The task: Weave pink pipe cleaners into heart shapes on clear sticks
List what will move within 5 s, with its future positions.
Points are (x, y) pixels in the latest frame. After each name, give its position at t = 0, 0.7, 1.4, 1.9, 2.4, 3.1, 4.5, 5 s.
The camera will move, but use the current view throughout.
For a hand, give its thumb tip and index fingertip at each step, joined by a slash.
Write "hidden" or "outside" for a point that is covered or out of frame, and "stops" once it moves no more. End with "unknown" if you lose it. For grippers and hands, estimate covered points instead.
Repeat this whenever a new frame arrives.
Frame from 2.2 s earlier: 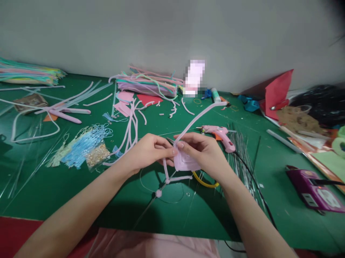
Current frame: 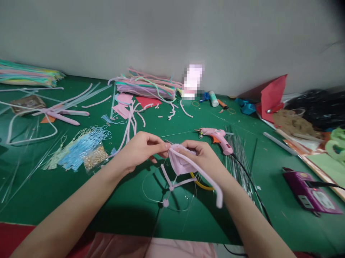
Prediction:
pink pipe cleaner heart on clear stick: (181, 162) (178, 164) (183, 166) (183, 174) (184, 172) (184, 159) (179, 162) (171, 141)
left hand: (174, 148)/(170, 152) (173, 152)/(169, 155) (174, 159)/(171, 166) (176, 163)/(173, 169) (176, 159)/(173, 164) (180, 162)/(175, 161) (182, 158)/(185, 157) (165, 140)/(160, 139)
right hand: (172, 149)/(175, 157) (170, 151)/(172, 159) (175, 148)/(173, 152) (173, 155)/(176, 161) (177, 154)/(175, 160) (178, 157)/(177, 155) (191, 141)/(182, 146) (191, 137)/(190, 153)

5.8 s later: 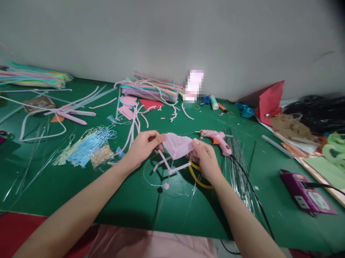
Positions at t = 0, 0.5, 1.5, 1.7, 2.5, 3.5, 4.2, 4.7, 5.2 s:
pink pipe cleaner heart on clear stick: (176, 147) (177, 149) (175, 159) (174, 160) (177, 160) (173, 151) (180, 147) (180, 148) (184, 154)
left hand: (171, 135)/(162, 146) (171, 135)/(163, 147) (174, 142)/(166, 155) (175, 144)/(168, 156) (175, 143)/(167, 157) (168, 134)/(162, 150) (171, 143)/(165, 148) (172, 142)/(168, 148) (174, 151)/(173, 147)
right hand: (193, 140)/(197, 156) (193, 141)/(198, 158) (183, 146)/(186, 158) (175, 154)/(176, 157) (214, 132)/(208, 139) (194, 140)/(192, 142) (185, 145)/(185, 149) (185, 146)/(185, 149) (184, 150)/(186, 149)

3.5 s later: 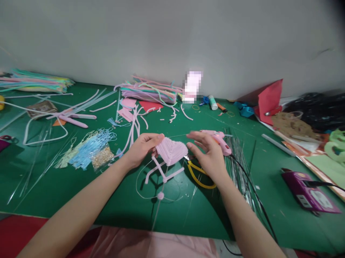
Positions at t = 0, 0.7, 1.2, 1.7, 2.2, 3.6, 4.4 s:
pink pipe cleaner heart on clear stick: (171, 152) (178, 148) (178, 149) (182, 155) (187, 159) (185, 158) (176, 147)
left hand: (166, 135)/(161, 151) (169, 143)/(164, 149) (170, 143)/(167, 148) (173, 152)/(171, 148) (175, 153)/(173, 150) (178, 150)/(174, 156) (174, 146)/(171, 148)
right hand: (192, 141)/(190, 143) (183, 145)/(184, 150) (183, 147)/(183, 150) (182, 150)/(184, 149) (182, 153)/(183, 152) (181, 151)/(180, 150) (189, 142)/(186, 145)

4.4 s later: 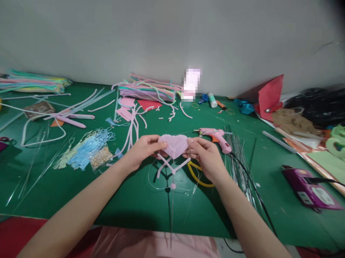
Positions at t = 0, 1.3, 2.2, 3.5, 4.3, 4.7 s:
pink pipe cleaner heart on clear stick: (174, 146) (170, 145) (172, 146) (164, 147) stops
left hand: (172, 145)/(169, 146) (171, 142)/(175, 137) (167, 136)/(171, 146) (169, 154)/(163, 141) (169, 151)/(164, 144) (168, 150)/(165, 143)
right hand: (188, 140)/(185, 144) (182, 141)/(172, 143) (172, 148)/(177, 149) (177, 142)/(177, 152) (176, 141)/(176, 149) (176, 141)/(176, 149)

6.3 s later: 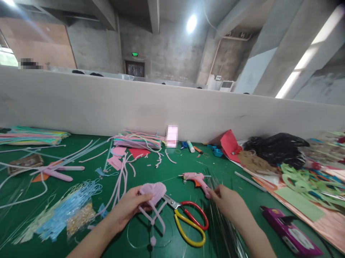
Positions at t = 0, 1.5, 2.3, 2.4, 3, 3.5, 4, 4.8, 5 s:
pink pipe cleaner heart on clear stick: (154, 193) (147, 194) (147, 197) (147, 197) (146, 198) stops
scissors with yellow and red handles: (184, 214) (195, 203) (187, 205) (187, 203) (183, 209) (184, 209) (183, 207) stops
left hand: (156, 194)/(156, 190) (149, 194)/(149, 183) (150, 197)/(149, 185) (150, 198)/(150, 186) (148, 200)/(148, 189) (148, 201)/(153, 184) (148, 203)/(152, 186) stops
right hand: (206, 190)/(210, 198) (185, 200)/(187, 188) (184, 208)/(186, 194) (183, 209)/(186, 190) (189, 213)/(182, 196) (189, 212)/(183, 197) (188, 213)/(183, 195) (186, 210)/(181, 199) (185, 206)/(181, 199)

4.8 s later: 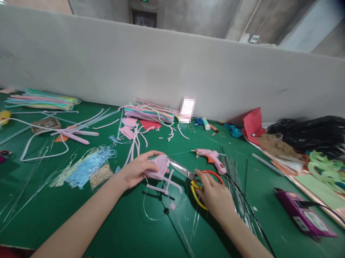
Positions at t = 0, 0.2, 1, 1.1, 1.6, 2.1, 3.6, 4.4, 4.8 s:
pink pipe cleaner heart on clear stick: (158, 168) (159, 168) (158, 167) (158, 167) (160, 170) (159, 173) (168, 159) (170, 164) (172, 169)
scissors with yellow and red handles: (196, 179) (197, 178) (198, 169) (202, 165) (191, 182) (190, 187) (190, 187) (190, 184) (207, 174)
left hand: (162, 170)/(164, 156) (161, 170)/(164, 157) (159, 168)/(162, 155) (159, 169)/(162, 155) (166, 171)/(163, 161) (166, 174)/(164, 165) (158, 152)/(163, 159) (162, 161)/(163, 158) (163, 164)/(165, 158)
right hand: (199, 181)/(194, 172) (198, 179)/(195, 172) (195, 168)/(200, 166) (195, 165)/(203, 162) (188, 179)/(191, 177) (169, 165)/(174, 175) (181, 156)/(185, 165) (196, 194)/(191, 175) (199, 182)/(205, 171)

